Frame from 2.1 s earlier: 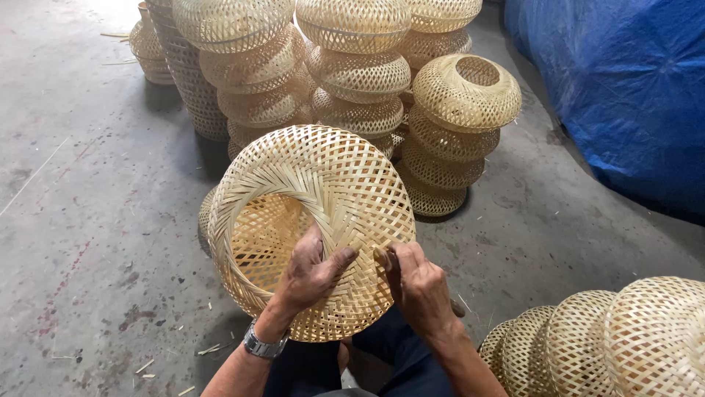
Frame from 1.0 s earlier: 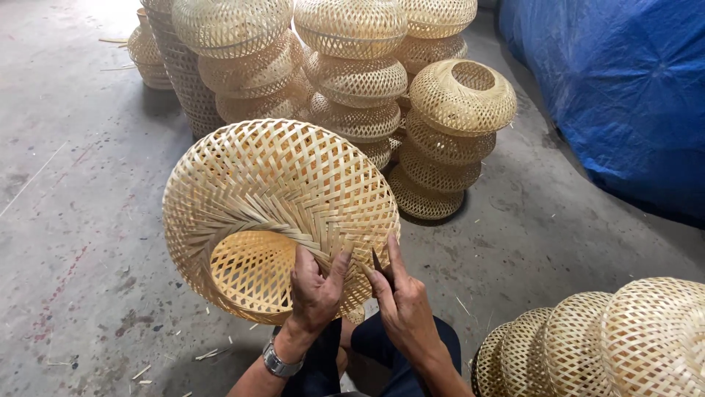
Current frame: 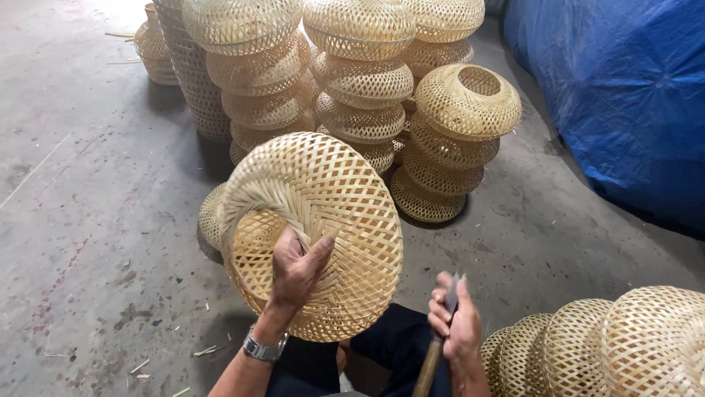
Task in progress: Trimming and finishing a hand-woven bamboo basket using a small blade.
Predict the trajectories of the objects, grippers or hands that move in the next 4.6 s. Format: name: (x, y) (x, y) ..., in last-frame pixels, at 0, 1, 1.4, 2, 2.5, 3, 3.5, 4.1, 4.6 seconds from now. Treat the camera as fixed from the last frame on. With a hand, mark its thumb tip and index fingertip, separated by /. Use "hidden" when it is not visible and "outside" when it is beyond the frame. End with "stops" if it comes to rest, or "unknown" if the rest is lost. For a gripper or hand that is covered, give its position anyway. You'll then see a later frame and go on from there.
round woven bamboo basket: (312, 236) (347, 245) (345, 240) (333, 237) (331, 240) (334, 240) (346, 235) (350, 208) (350, 224)
small knife with long wooden handle: (437, 339) (438, 281) (440, 279) (411, 289) (419, 293) (482, 313) (445, 296) (434, 303) (428, 290)
left hand: (326, 239)/(325, 231) (365, 230)/(372, 209) (359, 220)/(371, 212) (356, 213)/(353, 224) (351, 213)/(355, 208) (338, 206)/(349, 208) (344, 207)/(353, 210) (352, 193)/(357, 178) (348, 200)/(355, 192)
right hand: (465, 281)/(441, 277) (417, 260)/(420, 256) (423, 265)/(428, 227) (378, 276)/(390, 230) (390, 264)/(391, 233) (472, 241)/(489, 219) (409, 273)/(420, 244) (399, 260)/(415, 226) (399, 261)/(406, 245)

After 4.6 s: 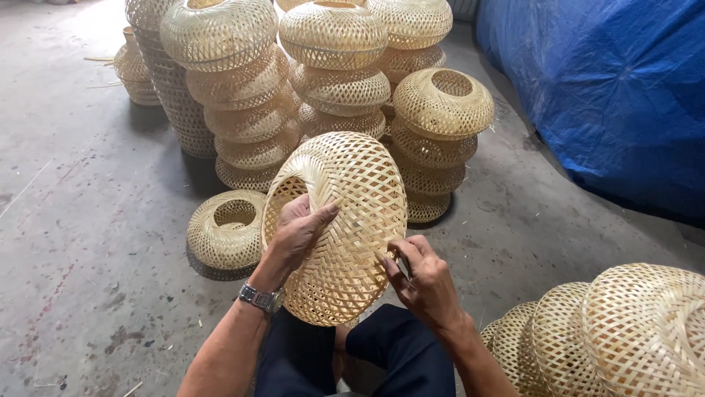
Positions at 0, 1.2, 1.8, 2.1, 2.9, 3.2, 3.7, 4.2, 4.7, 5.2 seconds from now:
round woven bamboo basket: (335, 227) (318, 233) (315, 244) (318, 241) (294, 236) (293, 238) (288, 244) (274, 243) (286, 255) (297, 250)
small knife with long wooden handle: (414, 287) (417, 303) (401, 324) (412, 328) (436, 295) (435, 298) (422, 304) (393, 302) (415, 317) (412, 325)
left hand: (332, 204)/(338, 195) (333, 265)/(328, 240) (299, 199)/(298, 194) (328, 212)/(310, 220) (331, 220)/(317, 230) (333, 222)/(323, 229) (331, 219)/(331, 213) (336, 231)/(328, 257) (324, 230)/(319, 245) (318, 224)/(322, 219)
right hand: (385, 260)/(390, 244) (388, 261)/(408, 234) (363, 292)/(385, 259) (395, 281)/(416, 257) (374, 288)/(374, 238) (374, 283)/(365, 247) (390, 276)/(392, 245) (360, 277)/(371, 233) (412, 267)/(418, 237) (391, 276)/(406, 241)

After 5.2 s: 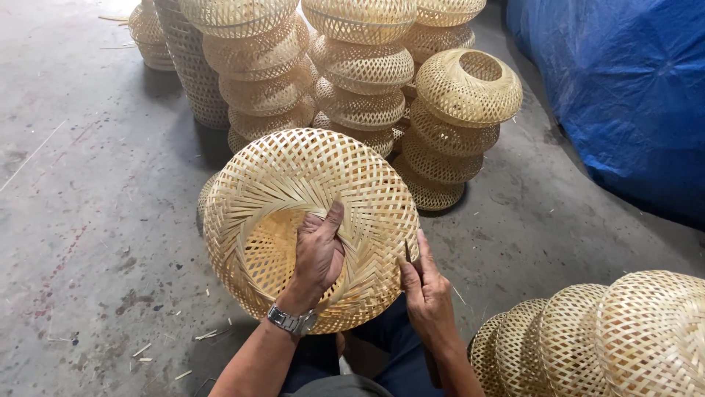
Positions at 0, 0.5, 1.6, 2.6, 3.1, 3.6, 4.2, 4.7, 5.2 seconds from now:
round woven bamboo basket: (312, 229) (308, 232) (302, 238) (331, 222) (336, 231) (330, 215) (307, 197) (306, 214) (314, 216)
small knife with long wooden handle: (422, 313) (413, 301) (435, 317) (441, 291) (452, 290) (443, 303) (412, 316) (408, 302) (457, 290)
left hand: (334, 205)/(339, 200) (324, 197)/(324, 197) (303, 197)/(311, 192) (314, 182)/(316, 188) (322, 187)/(334, 192) (323, 195)/(329, 194) (332, 216)/(334, 202) (337, 221)/(335, 205) (328, 220)/(334, 204)
right hand: (404, 263)/(422, 229) (390, 274)/(411, 234) (457, 253)/(462, 232) (412, 262)/(419, 238) (394, 279)/(397, 246) (439, 260)/(425, 235) (403, 256)/(405, 227) (395, 258)/(401, 232) (435, 253)/(430, 230)

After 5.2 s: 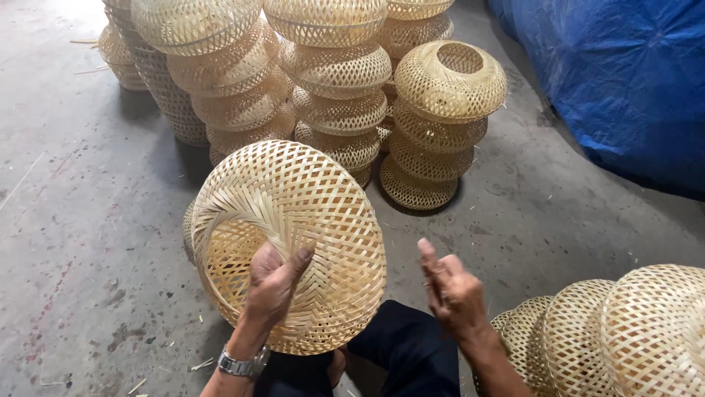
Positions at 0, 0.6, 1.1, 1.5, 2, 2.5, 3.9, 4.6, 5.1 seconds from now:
round woven bamboo basket: (290, 246) (272, 227) (270, 236) (291, 238) (287, 243) (304, 241) (292, 220) (299, 240) (307, 233)
small knife with long wooden handle: (454, 309) (400, 321) (401, 332) (417, 315) (490, 322) (452, 314) (417, 332) (423, 319) (485, 311)
left hand: (305, 250)/(313, 230) (307, 257)/(306, 244) (310, 263)/(309, 251) (307, 251)/(312, 230) (280, 235)/(288, 221) (289, 232)/(300, 210) (302, 238)/(305, 214) (313, 248)/(316, 238) (284, 230)/(295, 209)
right hand: (429, 268)/(421, 246) (380, 285)/(393, 244) (382, 275)/(381, 248) (389, 277)/(391, 246) (502, 256)/(515, 233) (393, 294)/(397, 241) (388, 276)/(406, 229) (394, 275)/(398, 242) (482, 254)/(499, 220)

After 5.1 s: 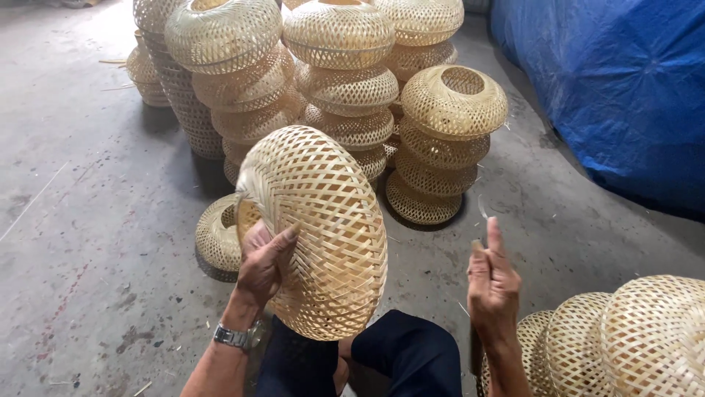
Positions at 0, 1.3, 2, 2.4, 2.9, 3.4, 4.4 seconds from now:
round woven bamboo basket: (312, 232) (330, 254) (334, 253) (317, 221) (300, 193) (274, 194) (309, 232)
small knife with long wooden handle: (480, 305) (452, 286) (428, 305) (429, 315) (422, 308) (413, 306) (426, 309)
left hand: (291, 228)/(301, 210) (317, 223)/(330, 213) (318, 224)/(329, 213) (320, 227)/(322, 214) (325, 236)/(323, 212) (334, 248)/(323, 231) (292, 231)/(297, 206)
right hand: (476, 251)/(491, 219) (412, 259)/(407, 233) (376, 304)/(379, 267) (403, 287)/(404, 245) (394, 283)/(409, 237) (386, 270)/(390, 237) (396, 264)/(402, 242)

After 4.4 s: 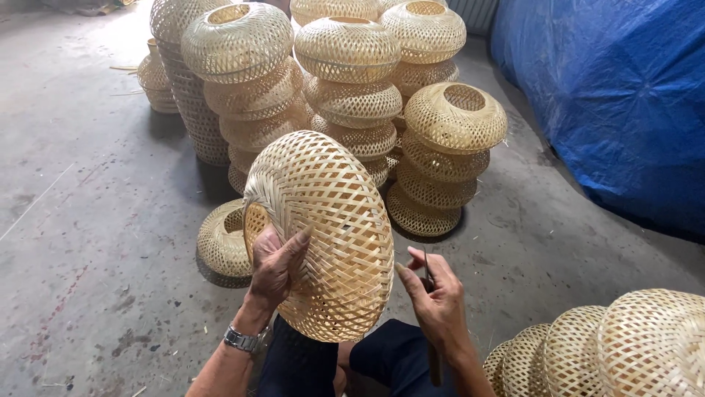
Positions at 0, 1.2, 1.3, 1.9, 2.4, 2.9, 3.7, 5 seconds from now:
round woven bamboo basket: (319, 235) (316, 256) (317, 256) (311, 253) (316, 258) (325, 262) (322, 238) (325, 249)
small knife with long wooden handle: (431, 315) (415, 306) (418, 306) (407, 304) (411, 314) (419, 306) (418, 318) (416, 320)
left hand: (303, 233)/(309, 210) (306, 265)/(310, 247) (297, 271)/(309, 250) (286, 257)/(294, 237) (290, 261)/(297, 236) (302, 257)/(312, 236) (324, 250)/(318, 221) (331, 228)/(329, 234)
right hand: (402, 270)/(409, 249) (371, 286)/(381, 270) (374, 287)/(384, 270) (360, 298)/(375, 265) (366, 302)/(376, 274) (377, 281)/(387, 269) (387, 272)/(394, 280) (377, 284)/(402, 245)

